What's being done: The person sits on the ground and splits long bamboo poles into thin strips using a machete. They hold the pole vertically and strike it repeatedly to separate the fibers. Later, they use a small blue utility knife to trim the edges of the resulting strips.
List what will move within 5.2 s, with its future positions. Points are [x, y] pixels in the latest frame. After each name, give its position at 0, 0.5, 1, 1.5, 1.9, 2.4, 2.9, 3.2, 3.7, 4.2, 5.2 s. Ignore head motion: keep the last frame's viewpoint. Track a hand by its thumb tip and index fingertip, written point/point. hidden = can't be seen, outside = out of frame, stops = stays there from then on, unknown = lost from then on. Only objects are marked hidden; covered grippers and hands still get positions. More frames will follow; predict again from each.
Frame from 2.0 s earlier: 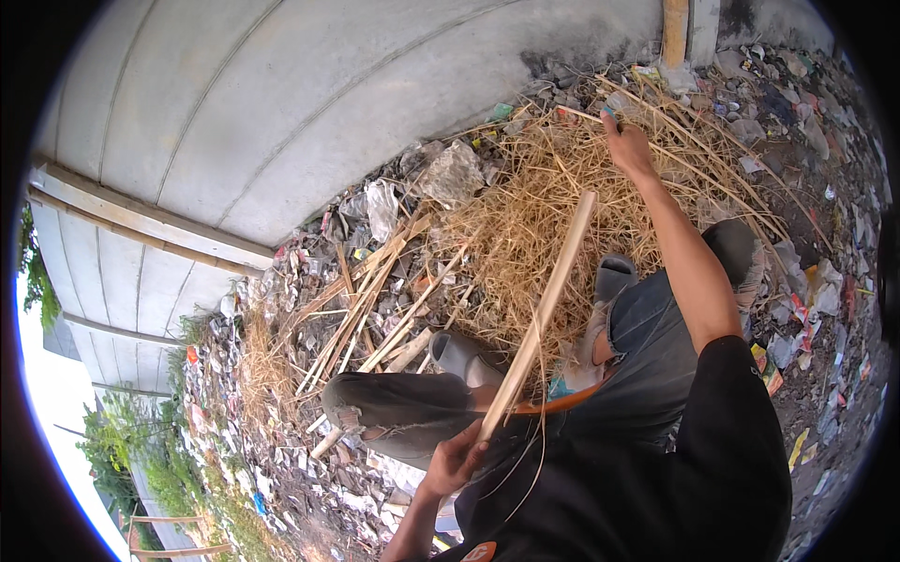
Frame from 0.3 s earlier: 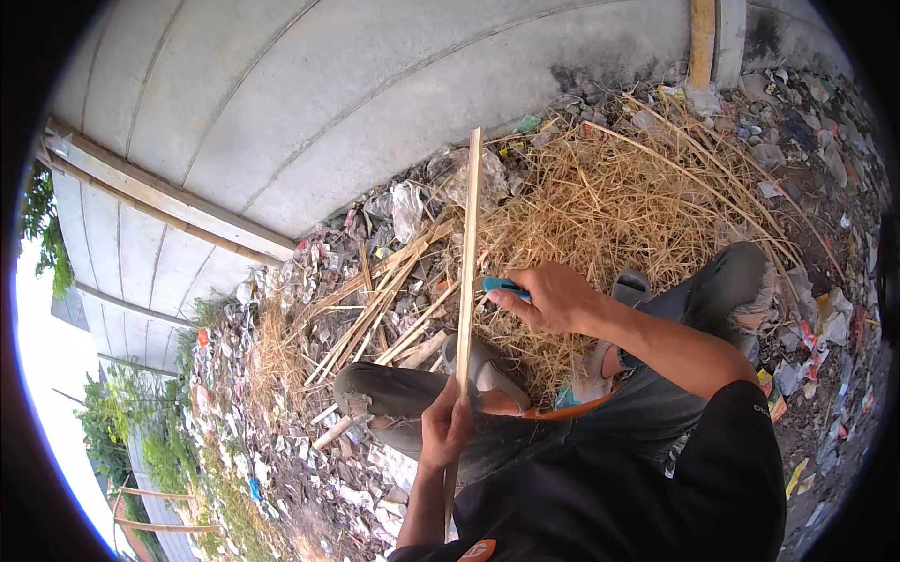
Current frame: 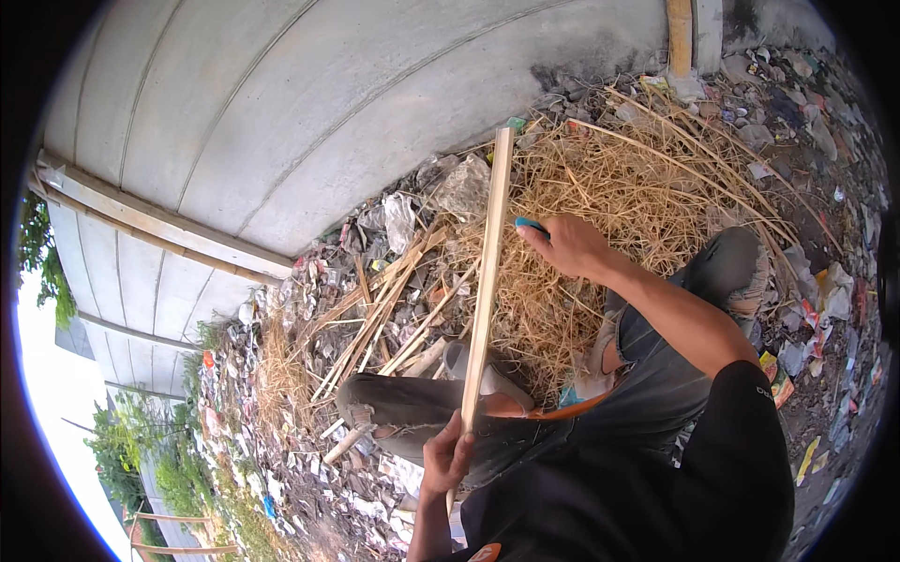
long bamboo strip: [482, 312] [468, 319] [513, 349] [456, 330] [482, 330] [457, 315] [473, 334] [484, 343] [459, 357] [471, 354] [455, 330]
small blue utility knife: [533, 228] [492, 310] [623, 137] [513, 245] [498, 276] [496, 339] [497, 299] [517, 261] [543, 212] [509, 275] [510, 253]
left hand: [470, 430]/[465, 406] [465, 409]/[451, 386] [464, 465]/[454, 442] [460, 430]/[451, 409] [482, 411]/[474, 390] [461, 366]/[449, 355] [474, 377]/[464, 366] [483, 397]/[473, 388] [458, 432]/[452, 421] [460, 414]/[450, 402] [451, 407]/[439, 395]
right hand: [518, 236]/[547, 258] [488, 317]/[516, 315] [602, 138]/[619, 178] [495, 262]/[521, 268] [484, 302]/[507, 296] [490, 351]/[512, 336] [493, 307]/[525, 310] [518, 257]/[548, 268] [537, 213]/[561, 237] [499, 284]/[530, 299] [501, 258]/[529, 281]

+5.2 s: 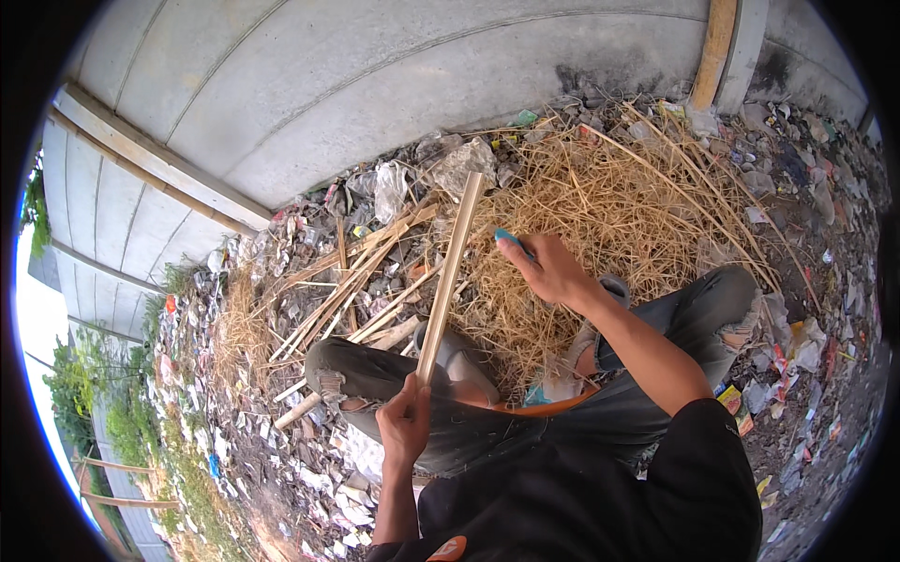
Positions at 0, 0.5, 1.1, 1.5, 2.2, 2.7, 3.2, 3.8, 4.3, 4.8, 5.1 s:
long bamboo strip: [439, 312] [441, 337] [429, 327] [448, 316] [431, 324] [454, 309] [451, 312] [461, 321] [475, 345] [435, 319] [452, 321]
small blue utility knife: [512, 242] [492, 268] [531, 207] [462, 343] [537, 206] [465, 335] [482, 296] [469, 359] [563, 195] [491, 284] [470, 320]
left hand: [424, 391]/[412, 377] [432, 391]/[424, 375] [412, 412]/[404, 399] [428, 389]/[435, 383] [414, 402]/[428, 394] [435, 377]/[455, 377] [427, 384]/[445, 388] [435, 395]/[449, 406] [431, 416]/[446, 426] [415, 390]/[434, 385] [429, 386]/[445, 383]
right hand: [503, 246]/[525, 274] [487, 271]/[516, 289] [523, 208]/[546, 242] [456, 352]/[495, 352] [534, 210]/[562, 246] [461, 329]/[503, 336] [476, 296]/[514, 317] [461, 365]/[501, 367] [545, 207]/[563, 244] [481, 291]/[507, 300] [462, 327]/[492, 327]

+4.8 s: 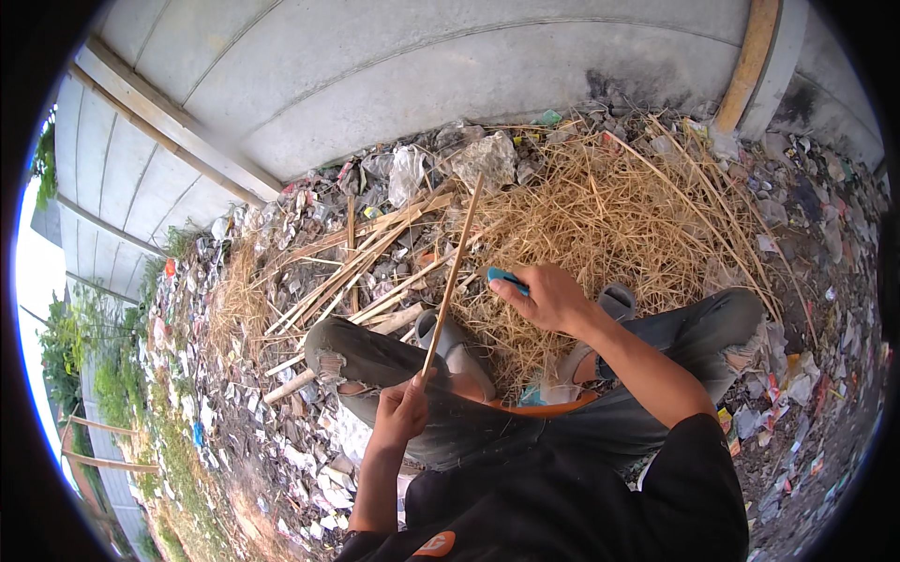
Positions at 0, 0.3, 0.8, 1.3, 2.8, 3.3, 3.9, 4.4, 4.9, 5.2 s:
long bamboo strip: [444, 309] [461, 313] [497, 347] [454, 316] [419, 308] [417, 305] [417, 279] [473, 269] [483, 287] [488, 310]
small blue utility knife: [506, 280] [481, 313] [598, 204] [547, 220] [533, 293] [507, 289] [526, 320] [522, 281] [530, 248] [536, 255]
left hand: [416, 379]/[435, 376] [431, 376]/[447, 374] [443, 407]/[450, 408] [428, 386]/[437, 379] [406, 386]/[409, 376] [415, 351]/[420, 335] [437, 316]/[436, 325] [464, 311]/[461, 295] [467, 338]/[454, 318] [467, 370]/[459, 350]
right hand: [496, 285]/[519, 298] [473, 319]/[502, 323] [583, 205]/[592, 239] [541, 225]/[558, 258] [524, 285]/[552, 294] [499, 297]/[528, 302] [517, 335]/[541, 328] [509, 292]/[534, 303] [516, 267]/[539, 289] [539, 248]/[562, 270]

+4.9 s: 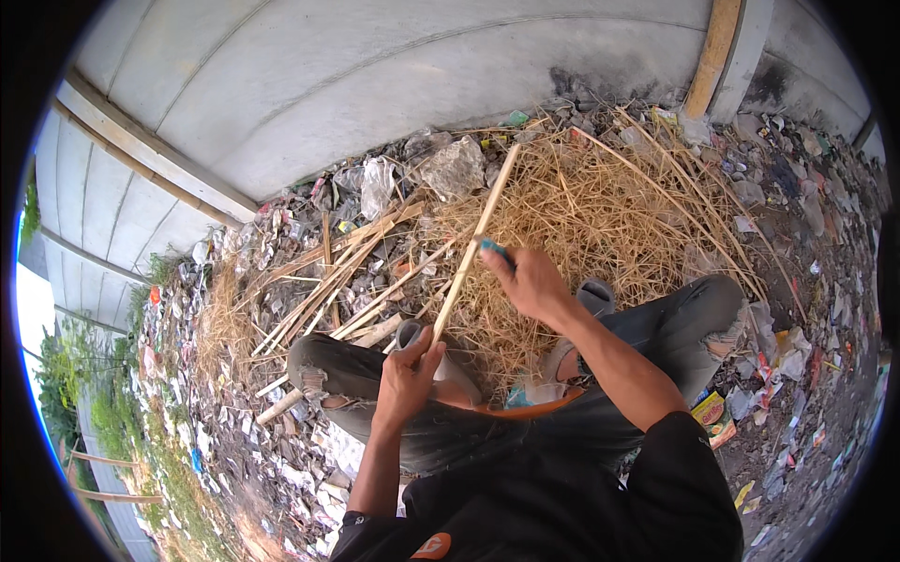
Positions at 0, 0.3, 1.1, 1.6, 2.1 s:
long bamboo strip: [453, 295] [460, 317] [468, 348] [442, 335] [444, 340]
small blue utility knife: [496, 251] [503, 258] [556, 211] [513, 232] [492, 271]
left hand: [441, 347]/[427, 327] [445, 378]/[435, 359] [437, 412]/[425, 393] [424, 408]/[416, 388] [429, 403]/[420, 383]
right hand: [483, 272]/[510, 292] [505, 251]/[532, 271] [544, 211]/[558, 245] [495, 239]/[523, 264] [476, 281]/[496, 295]

